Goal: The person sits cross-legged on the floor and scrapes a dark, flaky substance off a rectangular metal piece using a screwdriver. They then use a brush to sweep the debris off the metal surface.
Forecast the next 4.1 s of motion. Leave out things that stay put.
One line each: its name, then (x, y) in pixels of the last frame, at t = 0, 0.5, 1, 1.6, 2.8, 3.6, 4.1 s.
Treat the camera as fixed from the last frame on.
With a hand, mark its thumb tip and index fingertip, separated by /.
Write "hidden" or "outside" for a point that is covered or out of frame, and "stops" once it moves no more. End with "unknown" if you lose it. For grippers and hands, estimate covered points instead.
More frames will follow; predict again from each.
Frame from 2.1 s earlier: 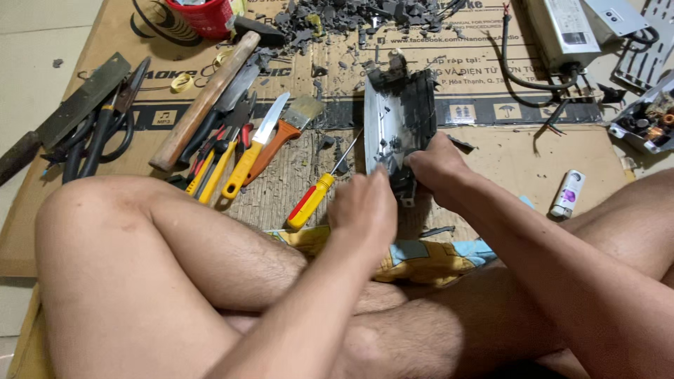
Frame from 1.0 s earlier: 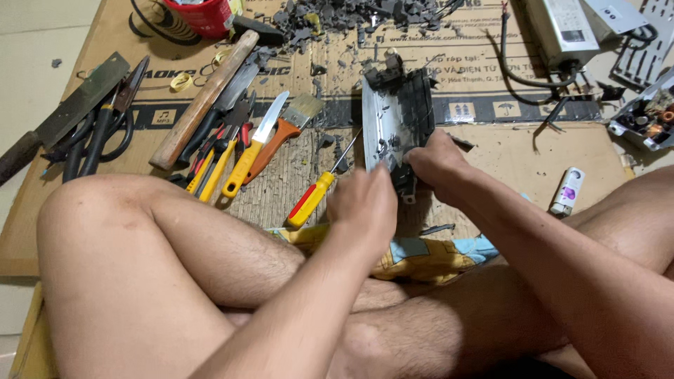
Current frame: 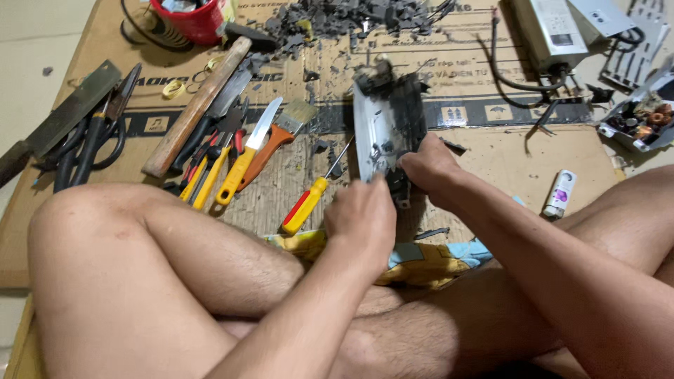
left hand: (378, 203)/(374, 192) (379, 200)/(375, 185) (377, 201)/(374, 187) (379, 213)/(381, 205) (382, 205)/(385, 206) stops

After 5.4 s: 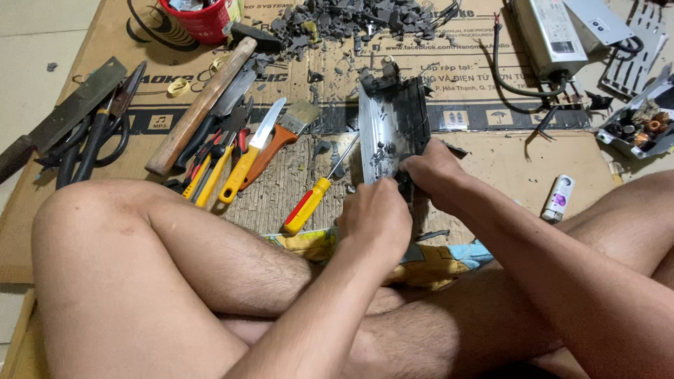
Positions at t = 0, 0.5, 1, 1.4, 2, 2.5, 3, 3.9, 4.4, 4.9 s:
rectangular metal casing with dark residue: (394, 130) (394, 131) (393, 132) (399, 126) (409, 133) (402, 121) (386, 183) stops
amber-handled screwdriver: hidden hidden hidden hidden (347, 197) (333, 168) hidden hidden hidden hidden
left hand: (394, 211)/(392, 200) (393, 199)/(389, 200) (384, 222)/(385, 216) (383, 198)/(381, 203) (342, 208)/(342, 197) (327, 187)/(328, 174) (396, 194)/(384, 192) (390, 178)/(391, 168) (399, 189)/(387, 174) (398, 191)/(383, 167)
right hand: (406, 168)/(410, 164) (406, 168)/(411, 165) (406, 169)/(411, 162) (403, 161)/(406, 156) (425, 110)/(416, 78) (417, 131)/(422, 123) (392, 190)/(401, 188) (390, 181)/(399, 180) (397, 183)/(408, 183) (386, 183)/(397, 180)

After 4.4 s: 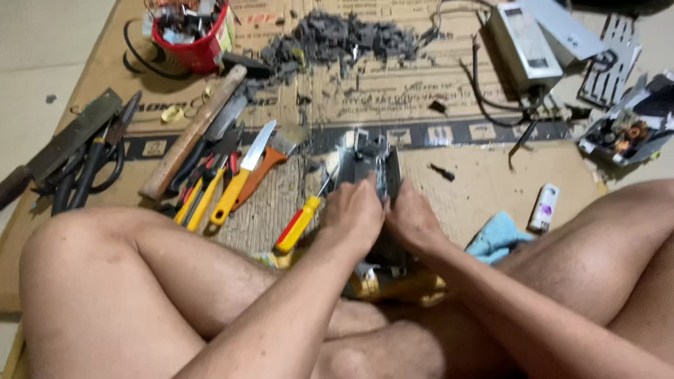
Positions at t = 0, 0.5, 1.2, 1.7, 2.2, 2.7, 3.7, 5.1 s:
left hand: (387, 204)/(375, 189) (385, 206)/(370, 183) (375, 217)/(374, 200) (369, 213)/(368, 199) (382, 208)/(372, 190) (382, 203)/(374, 180) (389, 206)/(377, 182) (387, 209)/(382, 213)

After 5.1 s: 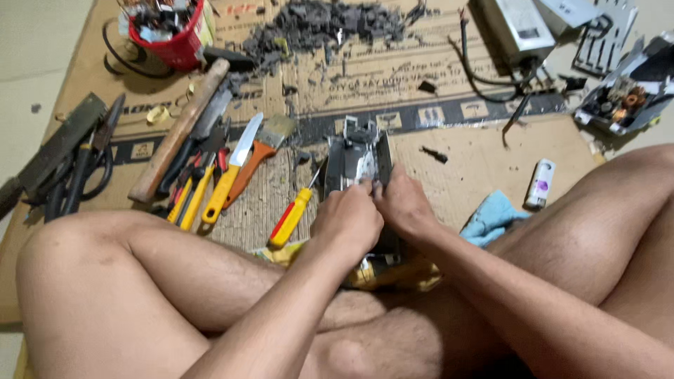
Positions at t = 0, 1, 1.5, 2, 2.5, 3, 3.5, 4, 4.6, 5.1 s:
rectangular metal casing with dark residue: (363, 181) (376, 191) (375, 183) (373, 207) (377, 209) (364, 186) (391, 152) (405, 171) (382, 191) (379, 199)
amber-handled screwdriver: hidden hidden hidden hidden hidden (241, 189) (237, 200) (249, 237) stops
orange-handled paintbrush: (260, 151) (260, 151) (260, 151) (260, 151) (260, 151) (260, 151) (260, 151) (265, 159) (305, 144) (298, 147)
left hand: (379, 197)/(375, 201) (373, 181)/(375, 179) (377, 188)/(369, 166) (375, 156)/(381, 161) (387, 160)/(394, 169) (264, 205)/(268, 185) (296, 202)/(292, 197) (261, 168)/(239, 160) (307, 156)/(293, 157) (300, 152)/(287, 152)
right hand: (375, 184)/(387, 184) (377, 190)/(387, 182) (374, 188)/(385, 184) (373, 188)/(384, 180) (377, 194)/(379, 193) (379, 192)/(394, 176) (397, 169)/(424, 169) (459, 165)/(461, 173) (453, 186)/(441, 190) (421, 203)/(418, 207)

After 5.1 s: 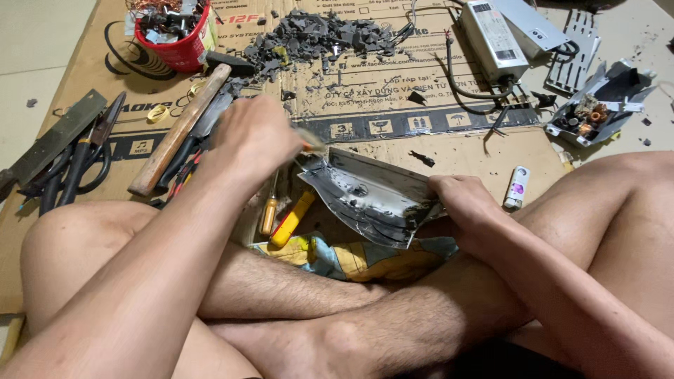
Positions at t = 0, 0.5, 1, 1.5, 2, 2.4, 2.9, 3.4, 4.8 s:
rectangular metal casing with dark residue: (372, 196) (374, 198) (358, 186) (366, 187) (373, 183) (372, 187) (376, 187) (374, 186) (377, 181)
amber-handled screwdriver: (271, 203) (271, 203) (273, 184) (274, 173) (269, 174) (268, 185) (365, 180) (360, 172) hidden
orange-handled paintbrush: (299, 143) (357, 168) (263, 168) (256, 172) stops
left hand: (300, 149)/(287, 150) (347, 161)/(327, 168) (282, 191)/(271, 182) (284, 212)/(285, 207) (307, 206)/(292, 193) (264, 201)/(258, 199) (351, 215)/(351, 201) (357, 214)/(358, 195) (357, 194)/(366, 186)
right hand: (410, 199)/(408, 204) (413, 196)/(417, 198) (388, 214)/(387, 203) (386, 183)/(389, 174) (389, 191)/(399, 187) (389, 199)/(396, 195) (387, 195)/(397, 193) (386, 194)/(392, 191) (386, 191)/(401, 172)

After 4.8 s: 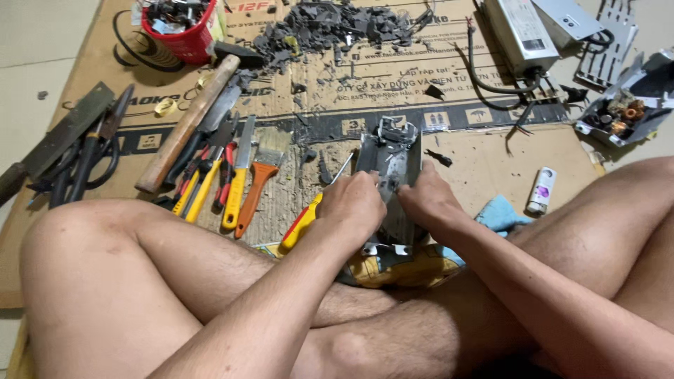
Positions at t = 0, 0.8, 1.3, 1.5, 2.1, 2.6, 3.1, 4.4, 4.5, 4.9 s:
left hand: (368, 196)/(378, 187) (387, 199)/(387, 205) (381, 179)/(390, 179) (378, 202)/(388, 204) (382, 191)/(389, 182) (379, 197)/(386, 192) (384, 189)/(381, 187) (382, 187)/(389, 170) (367, 204)/(376, 182) (378, 179)/(382, 168)

